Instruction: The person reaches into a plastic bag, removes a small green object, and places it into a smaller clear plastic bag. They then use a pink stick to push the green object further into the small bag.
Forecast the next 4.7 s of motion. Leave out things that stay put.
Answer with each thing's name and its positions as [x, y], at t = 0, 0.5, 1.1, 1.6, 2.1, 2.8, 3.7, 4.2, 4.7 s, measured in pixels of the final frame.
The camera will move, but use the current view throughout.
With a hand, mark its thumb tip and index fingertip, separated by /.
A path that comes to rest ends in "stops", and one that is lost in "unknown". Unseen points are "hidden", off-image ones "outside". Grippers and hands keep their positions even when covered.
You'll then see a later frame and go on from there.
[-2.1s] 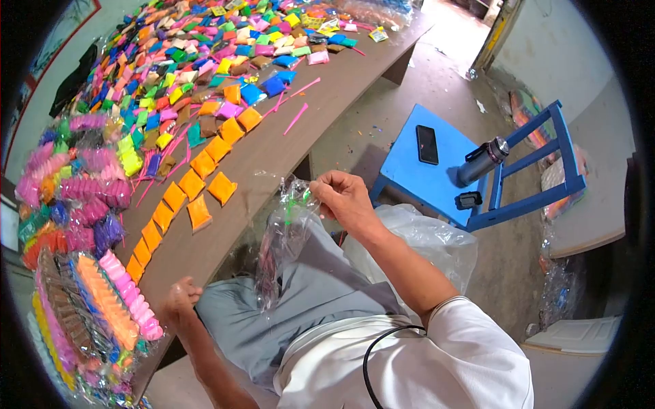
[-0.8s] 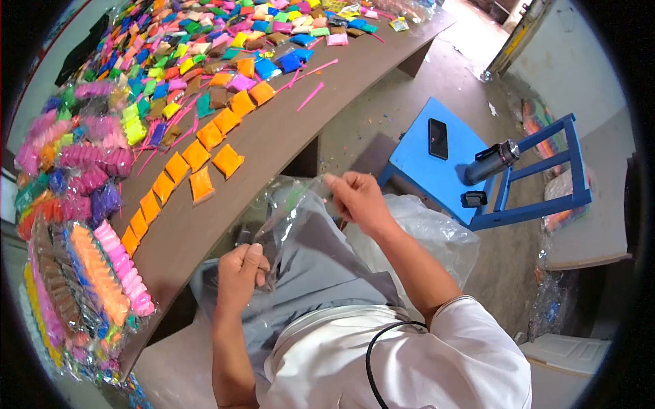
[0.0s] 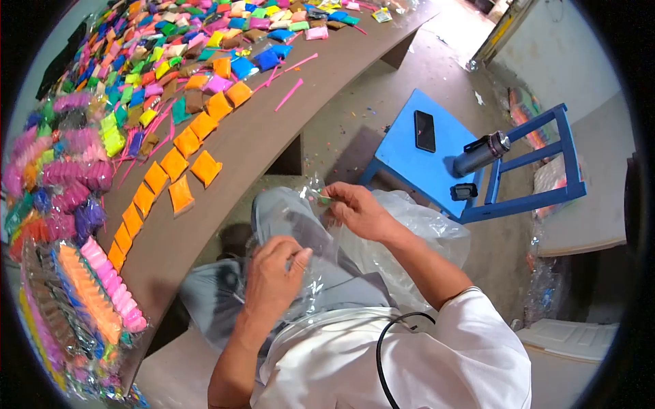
clear plastic bag with green bits: [312, 240] [327, 245] [332, 244] [344, 249] [348, 242] [339, 268] [336, 259] [342, 256] [326, 249]
left hand: [308, 255]/[300, 255] [297, 211]/[284, 205] [289, 231]/[282, 224] [288, 239]/[282, 232] [290, 238]/[285, 232] [286, 240]/[281, 238] [276, 242]/[271, 243] [276, 244]/[272, 245] [267, 236]/[262, 238]
right hand: [332, 210]/[321, 204] [309, 195]/[299, 192] [302, 213]/[290, 205] [315, 230]/[312, 228] [315, 226]/[315, 223] [311, 242]/[304, 231] [311, 225]/[308, 213] [310, 237]/[309, 240] [307, 228]/[295, 206]

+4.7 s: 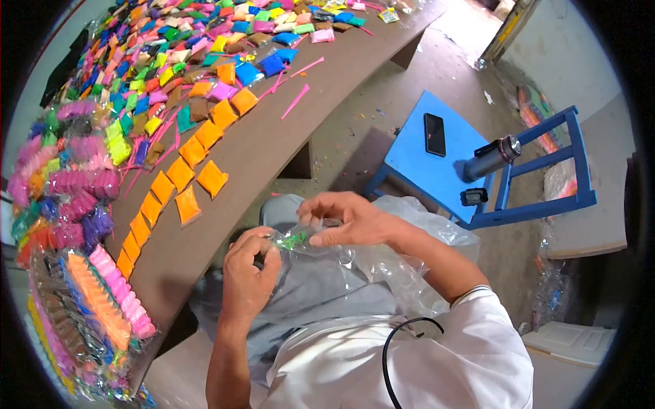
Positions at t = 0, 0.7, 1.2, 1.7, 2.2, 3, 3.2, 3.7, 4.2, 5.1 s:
clear plastic bag with green bits: [333, 264] [323, 244] [303, 203] [307, 183] [312, 166] [320, 159] [322, 157] [323, 154] [308, 168] [314, 180]
pink plastic stick: [295, 102] [295, 102] [295, 102] [295, 102] [295, 102] [290, 103] [292, 98] [322, 72] [308, 127] [305, 150]
left hand: [274, 250]/[269, 253] [288, 235]/[285, 236] [265, 176]/[255, 190] [267, 154]/[258, 171] [267, 146]/[258, 164] stops
right hand: [313, 243]/[302, 220] [310, 192]/[310, 197] [303, 154]/[310, 160] [302, 138]/[313, 146] [304, 127]/[319, 125] [310, 98]/[303, 95] [309, 96]/[305, 92] [302, 82]/[304, 88] [296, 134]/[296, 133] [293, 146]/[291, 140]

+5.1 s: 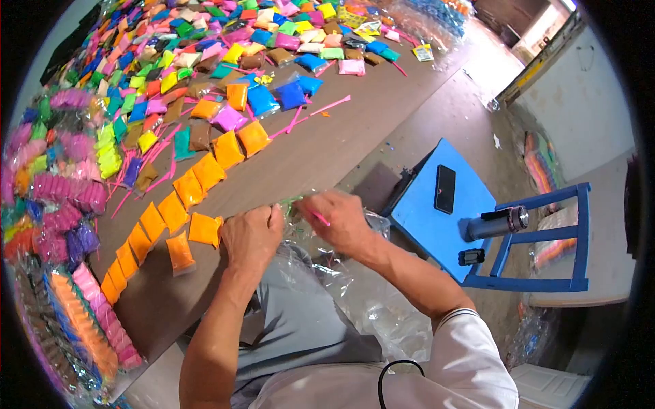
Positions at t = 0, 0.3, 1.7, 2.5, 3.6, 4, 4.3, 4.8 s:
clear plastic bag with green bits: [322, 251] [323, 251] [332, 236] [336, 223] [313, 240] [308, 238] [307, 242] [305, 234]
pink plastic stick: [318, 216] [318, 210] [320, 218] [316, 206] [349, 230] [348, 229] [338, 232] [333, 207]
left hand: [277, 209]/[266, 222] [278, 209]/[265, 223] [280, 209]/[267, 223] [281, 209]/[268, 222] [283, 235]/[267, 244] [276, 240]/[263, 243] [274, 247]/[260, 250] [269, 234]/[258, 237]
right hand: [305, 209]/[305, 204] [307, 208]/[309, 201] [308, 215]/[303, 209] [302, 206]/[304, 204] [326, 226]/[327, 216] [327, 218]/[327, 210] [323, 217]/[325, 212] [315, 204]/[311, 187]

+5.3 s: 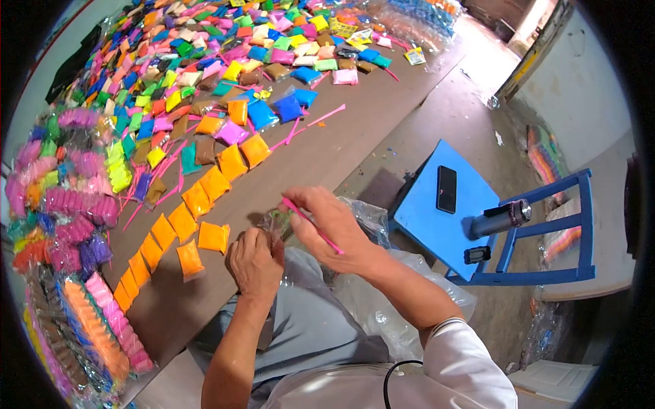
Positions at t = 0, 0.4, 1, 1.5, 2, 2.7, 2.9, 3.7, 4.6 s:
clear plastic bag with green bits: [307, 233] [296, 242] [286, 242] [290, 242] [290, 248] [280, 242] [280, 243] [298, 242] [298, 234]
pink plastic stick: [312, 226] [334, 247] [316, 240] [318, 227] [349, 226] [317, 230] [314, 230] [294, 253] [305, 230]
left hand: [275, 238]/[266, 242] [266, 233]/[259, 242] [262, 244]/[261, 247] [246, 223]/[252, 237] [243, 229]/[250, 239] [248, 228]/[250, 239] [253, 220]/[252, 234] [257, 221]/[248, 235] [261, 225]/[251, 240]
right hand: [298, 216]/[292, 193] [326, 239]/[322, 228] [309, 237]/[306, 230] [307, 230]/[304, 218] [332, 218]/[319, 208] [304, 228]/[297, 211] [301, 229]/[298, 221] [282, 240]/[284, 239] [293, 228]/[300, 233]

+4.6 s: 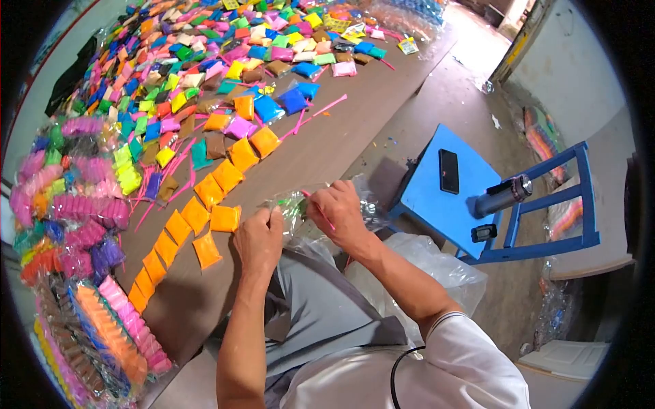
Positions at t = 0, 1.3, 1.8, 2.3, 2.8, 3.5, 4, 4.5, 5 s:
clear plastic bag with green bits: [312, 217] [318, 215] [320, 214] [327, 213] stops
pink plastic stick: [319, 212] [335, 216] [332, 215] [324, 224] [331, 220] [324, 209] [321, 226] [321, 227] [324, 215]
right hand: [307, 211]/[315, 214] [324, 206]/[330, 207] [324, 208]/[333, 214] [318, 214]/[327, 217] [322, 209]/[325, 208] [314, 207]/[314, 200] [314, 222]/[311, 217] [310, 218]/[310, 214] [316, 209]/[314, 203]

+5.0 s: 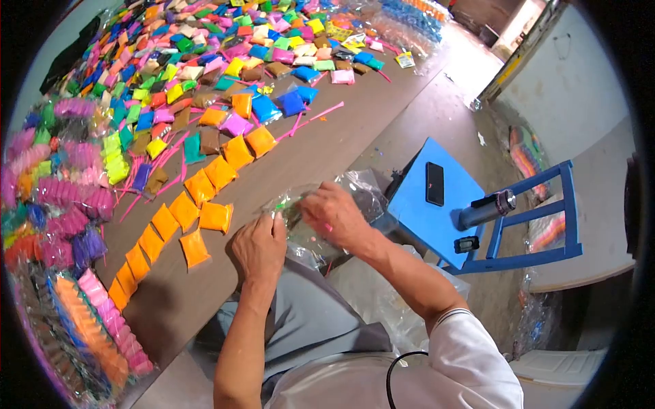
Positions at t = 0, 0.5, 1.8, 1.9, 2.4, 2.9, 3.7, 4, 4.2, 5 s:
clear plastic bag with green bits: [322, 215] [322, 216] [324, 215] [325, 215] [324, 217] [326, 215] [325, 220] [336, 217] [338, 215] [330, 209]
pink plastic stick: [317, 218] [317, 211] [316, 223] [316, 225] [318, 213] [305, 219] [316, 193] [422, 179] [407, 236] [330, 217]
right hand: [310, 212]/[308, 206] [309, 209]/[308, 205] [302, 225]/[299, 218] [305, 224]/[300, 214] [309, 212]/[310, 209] [301, 219]/[299, 215] [305, 197]/[303, 196] [404, 173]/[397, 175] [392, 230]/[381, 234] [322, 228]/[329, 223]

